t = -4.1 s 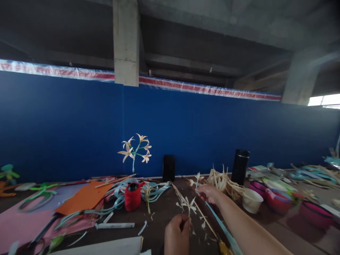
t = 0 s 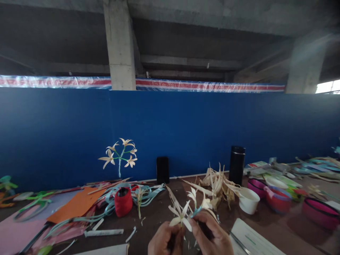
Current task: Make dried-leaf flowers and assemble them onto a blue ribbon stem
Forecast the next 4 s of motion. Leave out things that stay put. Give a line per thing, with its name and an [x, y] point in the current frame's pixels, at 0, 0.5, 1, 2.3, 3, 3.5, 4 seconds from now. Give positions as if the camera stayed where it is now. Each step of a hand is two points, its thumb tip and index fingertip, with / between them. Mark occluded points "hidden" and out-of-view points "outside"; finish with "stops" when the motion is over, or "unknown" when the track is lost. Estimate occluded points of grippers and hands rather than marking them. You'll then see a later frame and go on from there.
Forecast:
single dried-leaf flower: hidden [178, 215] [178, 212] [181, 208] [180, 209] [174, 203] [176, 206]
flower sprig with blue ribbon stem: [197, 211] [193, 211] [194, 212] [193, 220] [192, 217] [193, 213] [189, 216]
right hand: [191, 221]/[192, 222] [192, 220]/[192, 223] [188, 222]/[187, 224] [186, 224]/[184, 221] [187, 223]/[186, 222] [188, 220]/[187, 224] [184, 226]/[182, 229]

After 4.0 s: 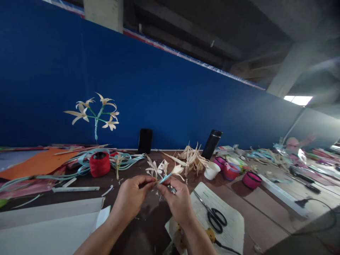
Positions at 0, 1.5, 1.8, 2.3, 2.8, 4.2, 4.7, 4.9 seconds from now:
single dried-leaf flower: [156, 170] [159, 171] [160, 171] [159, 170] [159, 171] [152, 167] stops
flower sprig with blue ribbon stem: [166, 178] [166, 177] [166, 176] [167, 175] [169, 174] [163, 171] [161, 169] [160, 169]
left hand: [154, 181]/[157, 181] [155, 186]/[160, 184] [156, 187]/[161, 185] [158, 188]/[163, 182] [163, 185]/[163, 187] [158, 180]/[158, 179] [156, 178]/[156, 177] [154, 177]/[153, 176]
right hand: [161, 185]/[159, 187] [160, 186]/[160, 185] [161, 186]/[162, 186] [161, 184]/[163, 186] [163, 183]/[165, 185] [167, 180]/[166, 176] [166, 179]/[166, 176] [178, 172]/[177, 168]

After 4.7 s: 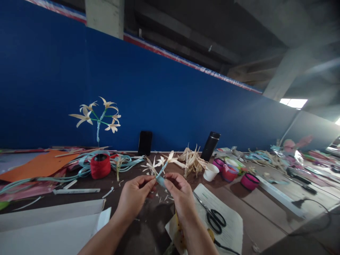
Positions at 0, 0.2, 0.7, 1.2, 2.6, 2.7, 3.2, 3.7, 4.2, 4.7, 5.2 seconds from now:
single dried-leaf flower: [152, 166] [152, 167] [150, 167] [149, 165] [149, 166] [149, 166] [150, 167] [152, 167] [152, 168] [157, 173] [160, 172]
yellow hot glue gun: [208, 235] [208, 235] [208, 235] [182, 228] hidden hidden hidden [174, 204] [187, 203] [183, 178] [183, 179]
right hand: [167, 180]/[167, 177] [178, 173]/[177, 170] [209, 234]/[203, 225] [208, 248]/[190, 217] unknown

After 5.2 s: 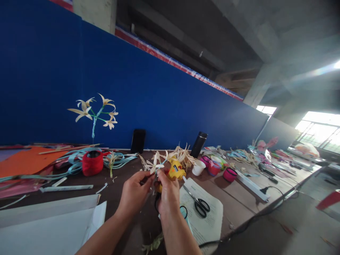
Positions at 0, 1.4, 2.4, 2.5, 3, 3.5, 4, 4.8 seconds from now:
single dried-leaf flower: [155, 166] [150, 164] [150, 163] [150, 163] [150, 163] [146, 161] stops
yellow hot glue gun: [176, 170] [169, 193] [168, 192] [168, 192] [167, 192] [180, 191] [178, 186] [183, 191]
right hand: [160, 170]/[162, 171] [161, 200]/[161, 205] [160, 199]/[161, 206] [159, 199]/[161, 206] [159, 200]/[161, 205] [169, 196]/[169, 193] [178, 198]/[178, 188] [194, 202]/[187, 193]

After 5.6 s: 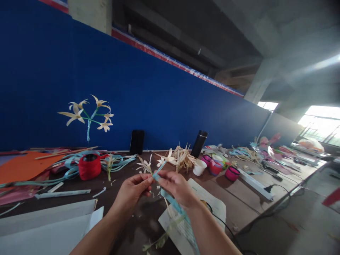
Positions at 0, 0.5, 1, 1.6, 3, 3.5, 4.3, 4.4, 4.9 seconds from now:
single dried-leaf flower: [146, 166] [147, 167] [148, 167] [149, 167] [153, 171] [154, 172] [155, 174] [155, 173] [158, 180]
yellow hot glue gun: [187, 199] [198, 207] stops
left hand: [155, 179]/[154, 179] [155, 179]/[154, 180] [155, 178]/[154, 179] [154, 179]/[154, 179] [150, 179]/[153, 182] [150, 181]/[154, 184] [152, 183]/[155, 184] [152, 183]/[155, 183] [154, 187]/[159, 187]
right hand: [160, 179]/[156, 172] [155, 181]/[154, 174] [157, 175]/[154, 173] [156, 175]/[154, 174] [161, 173]/[160, 176] [159, 176]/[157, 176] [164, 174]/[163, 168] [169, 170]/[168, 164] [169, 156]/[168, 152]

